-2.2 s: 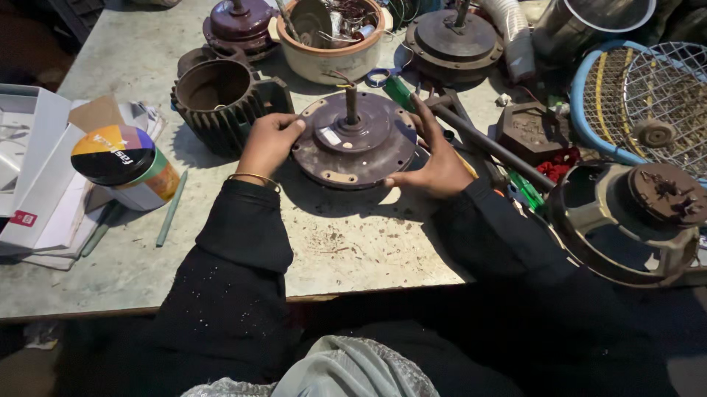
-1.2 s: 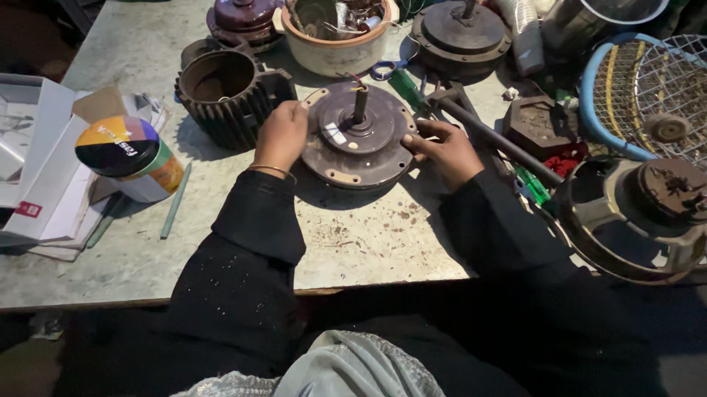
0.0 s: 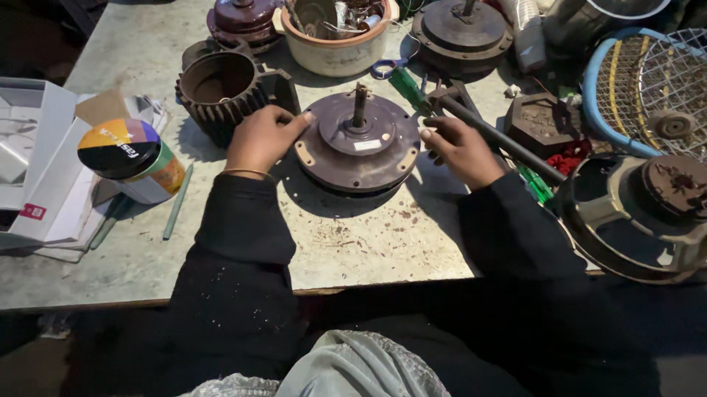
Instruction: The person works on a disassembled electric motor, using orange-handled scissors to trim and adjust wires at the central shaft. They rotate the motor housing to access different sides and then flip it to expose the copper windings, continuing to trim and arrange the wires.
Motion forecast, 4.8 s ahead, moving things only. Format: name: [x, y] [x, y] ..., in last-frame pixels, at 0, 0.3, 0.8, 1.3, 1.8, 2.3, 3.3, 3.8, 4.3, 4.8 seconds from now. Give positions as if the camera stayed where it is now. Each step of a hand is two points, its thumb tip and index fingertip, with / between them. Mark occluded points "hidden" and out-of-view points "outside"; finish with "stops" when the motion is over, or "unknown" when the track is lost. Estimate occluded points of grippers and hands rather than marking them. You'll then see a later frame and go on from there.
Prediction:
motor cover with shaft and copper-wound stator: [358, 138] [362, 137] [368, 140] [373, 127] [382, 125] [322, 127] [330, 122] [317, 119] [299, 141] [312, 151]
left hand: [307, 118]/[290, 123] [319, 93]/[324, 112] [322, 106]/[327, 102] [323, 96]/[329, 83] [324, 92]/[332, 75] [259, 81]/[318, 65] [252, 82]/[260, 24] [248, 75]/[231, 18] [258, 104]/[225, 39] [276, 114]/[273, 56]
right hand: [423, 135]/[422, 126] [411, 128]/[411, 116] [423, 115]/[419, 104] [420, 119]/[435, 88] [447, 103]/[464, 66] [363, 196]/[368, 167] [386, 142]/[381, 125] [372, 146]/[390, 95] [389, 165]/[374, 113] [418, 164]/[415, 119]

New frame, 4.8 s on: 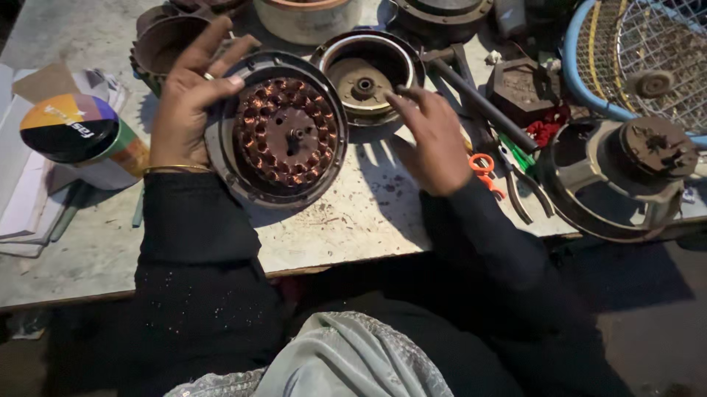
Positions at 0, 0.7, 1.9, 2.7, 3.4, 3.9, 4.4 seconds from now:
motor cover with shaft and copper-wound stator: [279, 130] [280, 140] [278, 135] [293, 138] [296, 138] [293, 141] [290, 140]
orange-handled scissors: [481, 173] [450, 182] [428, 183] [432, 197] [394, 205] [377, 205] [383, 212]
left hand: [236, 88]/[228, 21] [238, 75]/[244, 70] [242, 71]/[262, 60] [273, 94]/[265, 75] [268, 91]/[271, 88] [269, 91]/[270, 87] [268, 89]/[267, 83]
right hand: [393, 140]/[389, 93] [463, 197]/[453, 172] [436, 190]/[436, 169] [423, 201]/[408, 171] [373, 201]/[366, 184] [359, 199]/[349, 184] [370, 210]/[362, 198]

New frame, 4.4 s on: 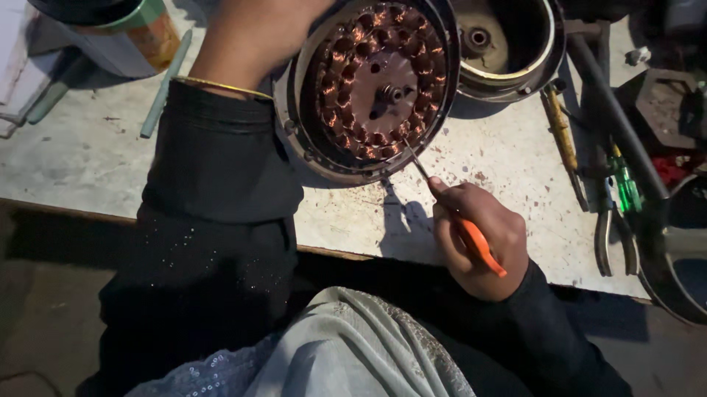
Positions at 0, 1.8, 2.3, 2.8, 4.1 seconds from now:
motor cover with shaft and copper-wound stator: [369, 86] hidden hidden hidden [360, 73]
orange-handled scissors: [461, 221] [454, 233] [472, 233] [469, 260] [578, 226]
right hand: [442, 210]/[440, 194] [424, 213]/[419, 190] [437, 213]/[431, 192] [450, 239]/[440, 214] [514, 204]/[541, 165]

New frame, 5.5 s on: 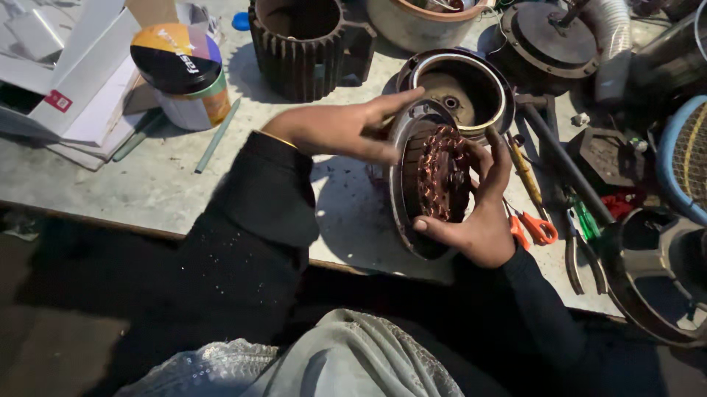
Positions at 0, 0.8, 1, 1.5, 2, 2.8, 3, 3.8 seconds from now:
motor cover with shaft and copper-wound stator: [429, 179] [518, 155] [530, 150] [532, 157] [484, 164] [439, 184] [438, 183] [284, 3]
left hand: [394, 162]/[418, 97] [446, 175]/[454, 159] [450, 172]/[460, 153] [452, 149]/[469, 118] [427, 118]/[448, 113] [429, 133]/[436, 138] [424, 127]/[432, 136] outside
right hand: [418, 225]/[497, 128] [522, 173]/[546, 107] [534, 168]/[548, 104] [529, 169]/[546, 107] [492, 197]/[553, 124] [414, 240]/[498, 149] [418, 245]/[500, 148] [484, 203]/[545, 150]

